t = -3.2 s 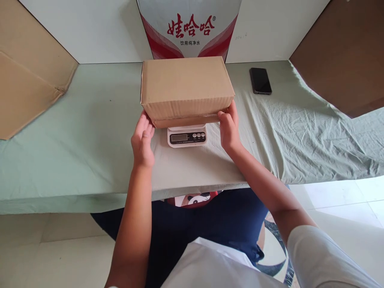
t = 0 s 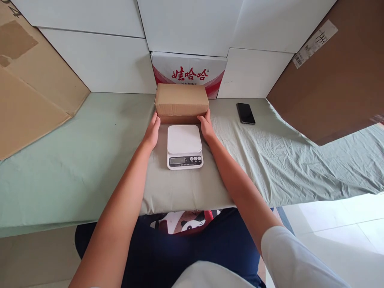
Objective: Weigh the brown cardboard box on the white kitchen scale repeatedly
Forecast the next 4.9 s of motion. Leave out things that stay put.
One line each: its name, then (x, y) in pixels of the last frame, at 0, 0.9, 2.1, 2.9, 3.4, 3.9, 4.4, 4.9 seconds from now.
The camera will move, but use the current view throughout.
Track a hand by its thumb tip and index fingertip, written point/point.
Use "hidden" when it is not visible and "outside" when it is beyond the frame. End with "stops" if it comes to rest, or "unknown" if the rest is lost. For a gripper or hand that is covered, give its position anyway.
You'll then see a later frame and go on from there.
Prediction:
small brown cardboard box: (182, 103) (187, 123) stops
right hand: (199, 116)/(202, 103) (205, 149)/(215, 126) (209, 148)/(214, 127) (229, 136)/(224, 129) (226, 135)/(220, 129) stops

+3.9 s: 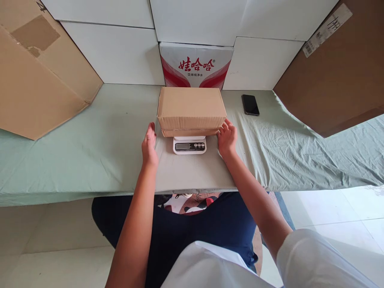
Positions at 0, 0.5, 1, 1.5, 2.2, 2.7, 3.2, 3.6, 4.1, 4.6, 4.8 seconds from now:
small brown cardboard box: (191, 111) (191, 111) (191, 111) (191, 111) (191, 85) (191, 94) (190, 94) (190, 94) stops
left hand: (148, 132)/(152, 121) (146, 133)/(151, 121) (146, 134)/(151, 121) (145, 135)/(153, 122) (158, 99)/(163, 93) (160, 99)/(164, 96) (140, 98)/(149, 96) (165, 101)/(169, 99) (130, 99)/(141, 93) (161, 99)/(167, 96) (162, 100)/(166, 96)
right hand: (229, 124)/(223, 119) (229, 124)/(223, 119) (230, 124)/(223, 118) (233, 123)/(227, 116) (212, 98)/(219, 82) (210, 98)/(219, 89) (237, 95)/(237, 93) (206, 101)/(206, 96) unknown

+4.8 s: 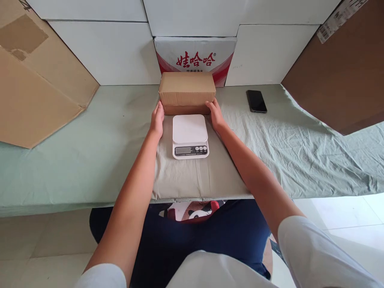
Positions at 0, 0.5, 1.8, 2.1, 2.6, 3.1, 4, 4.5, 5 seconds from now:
small brown cardboard box: (187, 93) (193, 104) (192, 110) (192, 111) (192, 111) (192, 111) (192, 111) (187, 90) (189, 93)
left hand: (160, 100)/(165, 96) (151, 147)/(158, 123) (155, 146)/(160, 123) (146, 146)/(148, 123) (146, 137)/(148, 117) (135, 115)/(156, 105) (143, 144)/(158, 124) (151, 115)/(158, 106) unknown
right hand: (207, 99)/(204, 95) (221, 134)/(217, 116) (220, 136)/(218, 117) (231, 129)/(234, 109) (230, 122)/(234, 110) (233, 120)/(235, 112) (226, 126)/(224, 115) (213, 114)/(216, 105) (209, 104)/(213, 101)

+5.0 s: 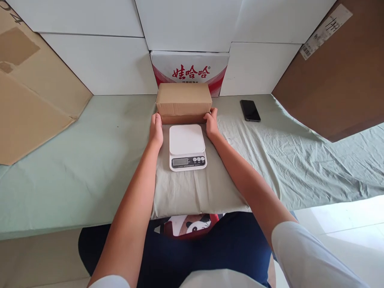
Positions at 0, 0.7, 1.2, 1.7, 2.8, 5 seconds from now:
small brown cardboard box: (184, 103) (184, 103) (184, 103) (184, 103) (192, 123) (189, 124)
right hand: (204, 114)/(208, 111) (209, 116)/(213, 105) (207, 119)/(208, 104) (205, 120)/(204, 107) (212, 149)/(218, 127) (220, 119)/(222, 115)

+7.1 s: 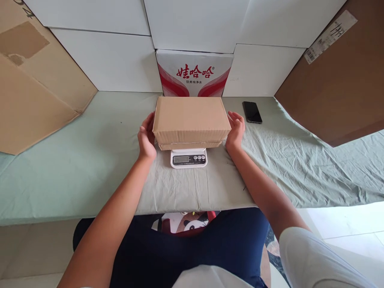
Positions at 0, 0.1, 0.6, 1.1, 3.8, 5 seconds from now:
small brown cardboard box: (191, 122) (191, 122) (192, 123) (195, 116) (188, 104) (190, 104)
left hand: (138, 127)/(154, 114) (141, 130)/(154, 115) (148, 136)/(154, 115) (152, 132)/(156, 110) (153, 108)/(165, 103) (163, 109)/(170, 105)

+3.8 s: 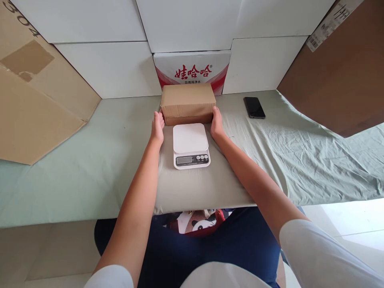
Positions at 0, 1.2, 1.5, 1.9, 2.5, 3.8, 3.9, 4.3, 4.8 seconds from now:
small brown cardboard box: (188, 104) (189, 104) (189, 103) (188, 93) (191, 121) stops
left hand: (153, 111)/(165, 106) (163, 112)/(169, 107) (164, 113)/(170, 109) (159, 112)/(165, 103) (159, 155)/(164, 134) (145, 154)/(140, 132) (146, 154)/(141, 131) (148, 153)/(145, 131) (160, 154)/(160, 132)

